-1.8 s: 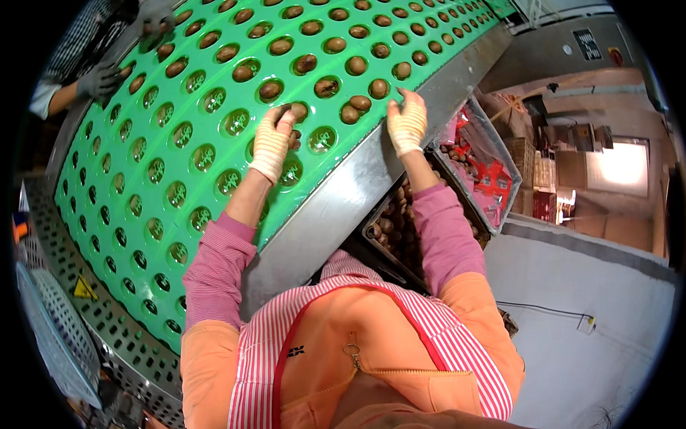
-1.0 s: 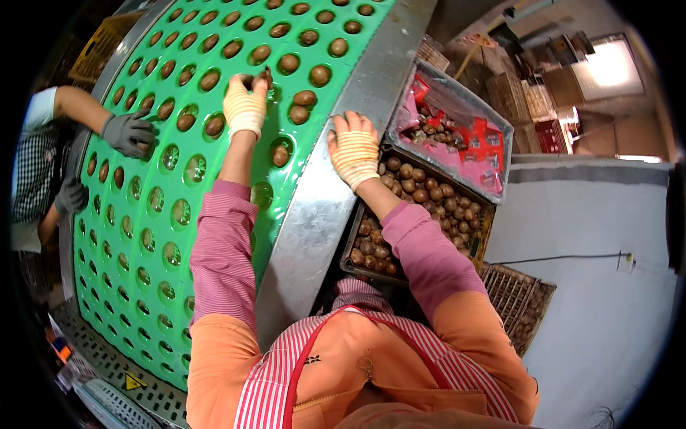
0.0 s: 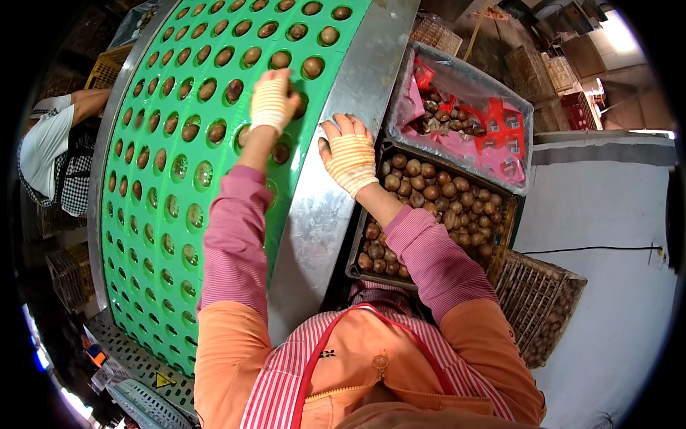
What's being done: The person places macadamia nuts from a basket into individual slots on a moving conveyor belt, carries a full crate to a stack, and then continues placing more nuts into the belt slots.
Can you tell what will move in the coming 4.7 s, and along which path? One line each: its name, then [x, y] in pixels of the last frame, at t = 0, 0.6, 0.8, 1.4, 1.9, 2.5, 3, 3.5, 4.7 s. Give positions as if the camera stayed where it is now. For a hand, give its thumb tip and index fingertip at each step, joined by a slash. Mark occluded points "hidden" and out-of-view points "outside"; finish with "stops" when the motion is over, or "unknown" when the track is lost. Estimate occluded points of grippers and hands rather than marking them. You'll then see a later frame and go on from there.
handful of brown nuts: hidden hidden hidden hidden [407, 228] [381, 238] [215, 226] [174, 199] hidden
handful of brown nuts: hidden hidden hidden hidden [438, 226] [462, 224] [243, 174] [200, 170] hidden
left hand: [289, 93]/[289, 72] [280, 147]/[270, 122] [297, 156]/[280, 125] [395, 253]/[404, 219] [405, 249]/[411, 220] [391, 257]/[377, 218] [226, 233]/[205, 218] [181, 196]/[175, 192] [392, 266]/[390, 229]
right hand: [323, 144]/[326, 126] [311, 139]/[315, 129] [332, 190]/[334, 174] [428, 238]/[441, 216] [430, 233]/[442, 213] [459, 222]/[462, 205] [254, 189]/[242, 163] [210, 176]/[194, 164] [409, 265]/[424, 230]

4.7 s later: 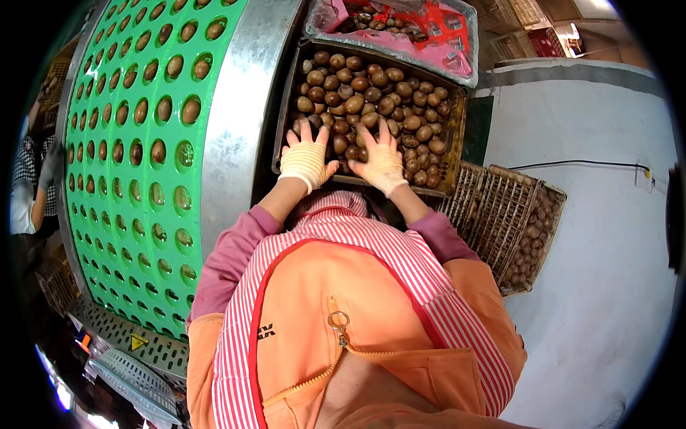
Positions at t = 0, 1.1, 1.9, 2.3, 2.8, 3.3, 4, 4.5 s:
handful of brown nuts: [309, 129] [314, 130] [152, 239] [123, 220] hidden hidden hidden hidden
handful of brown nuts: [371, 131] [381, 140] [149, 180] [142, 166] [173, 171] hidden hidden hidden
handful of brown nuts: hidden hidden hidden hidden hidden hidden [410, 142] [383, 124]
left hand: [331, 166]/[323, 128] [328, 144]/[312, 122] [158, 235]/[143, 234] [124, 217]/[118, 213] [164, 227]/[155, 218] [167, 226]/[162, 209] [338, 172]/[330, 135] [343, 165]/[337, 141]
right hand: [353, 166]/[363, 126] [374, 147]/[371, 132] [158, 193]/[148, 181] [151, 172]/[138, 168] [176, 188]/[160, 171] [246, 152]/[241, 142] [395, 153]/[411, 119] [378, 139]/[377, 106]

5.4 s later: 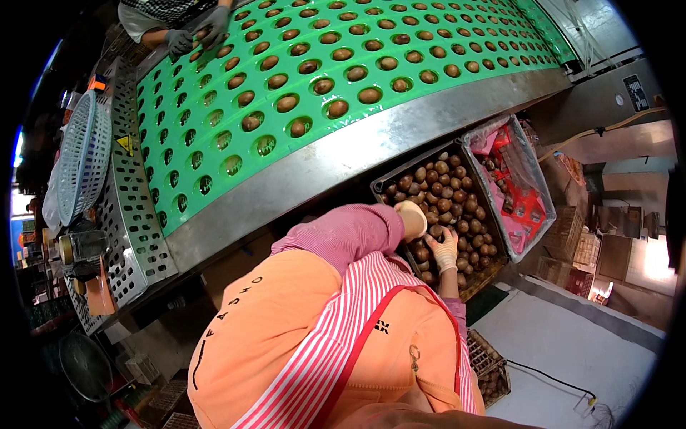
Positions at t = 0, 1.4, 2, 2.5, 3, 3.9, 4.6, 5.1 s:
handful of brown nuts: [420, 218] [200, 169] hidden hidden hidden hidden hidden hidden
handful of brown nuts: [436, 234] [222, 131] [226, 101] [261, 145] hidden hidden hidden hidden
handful of brown nuts: hidden hidden hidden hidden hidden [408, 188] [414, 196] [214, 151]
handful of brown nuts: hidden hidden hidden hidden hidden [445, 239] [440, 217] [446, 229]
left hand: [405, 242]/[403, 228] [207, 166]/[207, 161] [197, 115]/[194, 103] [213, 118]/[212, 107] [236, 129]/[226, 112] [400, 215]/[414, 197] [408, 220]/[421, 204] [212, 145]/[218, 131]
right hand: [428, 237]/[442, 227] [214, 137]/[218, 131] [217, 111]/[224, 104] [257, 154]/[255, 133] [306, 157]/[301, 144] [433, 241]/[455, 229] [430, 218]/[444, 208] [434, 230]/[447, 220]

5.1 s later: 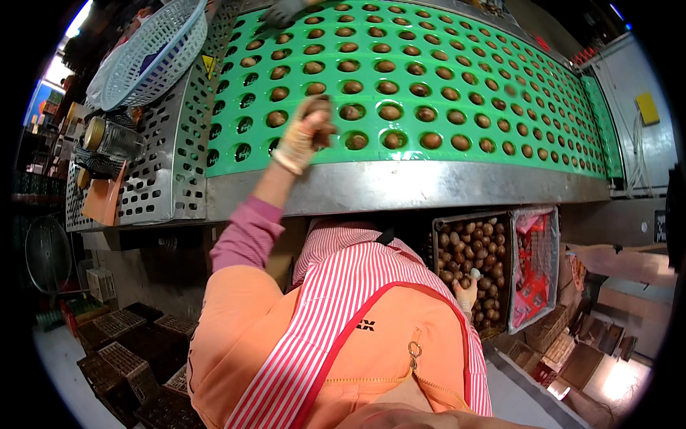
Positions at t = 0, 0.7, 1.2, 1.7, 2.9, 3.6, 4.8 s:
handful of brown nuts: [318, 120] [240, 92] [240, 100] hidden hidden hidden hidden
handful of brown nuts: [463, 283] [477, 283] [463, 224] [387, 156] [369, 161] hidden hidden
left hand: [323, 113]/[329, 103] [240, 70]/[230, 71] [240, 85]/[239, 89] [292, 138]/[290, 117] [252, 137]/[252, 124] [319, 103]/[318, 79] [430, 279]/[454, 261]
right hand: [454, 280]/[467, 275] [478, 271]/[485, 272] [468, 216]/[469, 216] [397, 142]/[387, 137] [371, 140]/[361, 148] [463, 289]/[469, 290] [433, 311]/[455, 306]

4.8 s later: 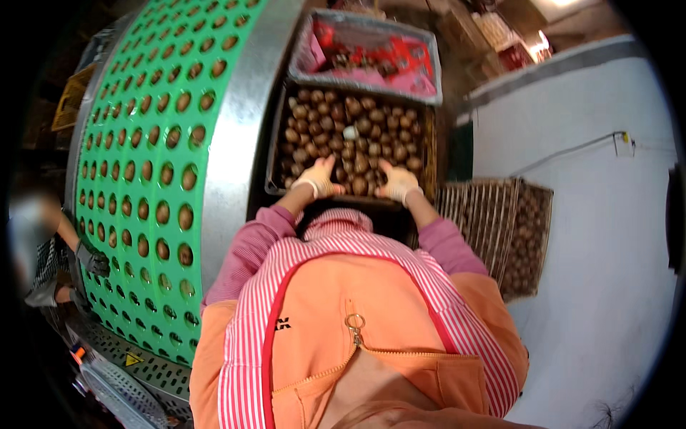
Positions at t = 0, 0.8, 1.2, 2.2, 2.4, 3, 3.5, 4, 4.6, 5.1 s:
double handful of brown nuts: [357, 177] [351, 178] [358, 172] [179, 237] [181, 242] hidden hidden hidden hidden hidden
left hand: [341, 193]/[332, 157] [351, 199]/[341, 155] [360, 180]/[346, 149] [189, 242]/[174, 236] [176, 247]/[163, 246] [140, 213]/[124, 205] [193, 241]/[180, 229] [165, 208]/[158, 201] [174, 259]/[160, 245] [190, 202]/[179, 197]
right hand: [379, 195]/[383, 164] [354, 162]/[360, 158] [358, 157]/[362, 152] [176, 234]/[168, 220] [175, 185]/[171, 179] [124, 185]/[113, 179] [154, 189]/[141, 180] [183, 181]/[181, 175] [172, 220]/[169, 213] [190, 173]/[185, 165]

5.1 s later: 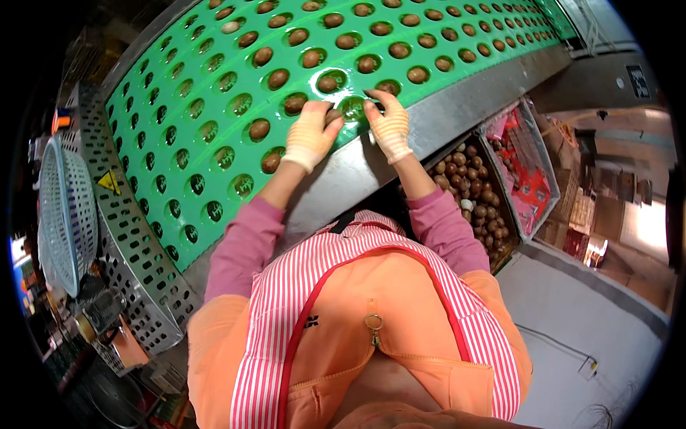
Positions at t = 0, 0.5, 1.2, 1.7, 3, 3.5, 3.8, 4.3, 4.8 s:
double handful of brown nuts: hidden hidden hidden [445, 200] [431, 218] [436, 213] [453, 214] [475, 171] [230, 151]
left hand: [338, 121]/[330, 105] [310, 128]/[311, 114] [425, 193]/[453, 160] [424, 203]/[452, 181] [414, 228]/[434, 193] [431, 229]/[440, 190] [449, 225]/[454, 188] [473, 187]/[478, 140] [231, 158]/[204, 130]
right hand: [368, 104]/[368, 92] [477, 236]/[486, 232] [458, 219]/[487, 203] [444, 214]/[458, 199] [443, 211]/[437, 205] [448, 203]/[435, 201] [471, 203]/[452, 195] [493, 157]/[473, 151] [215, 129]/[212, 138]

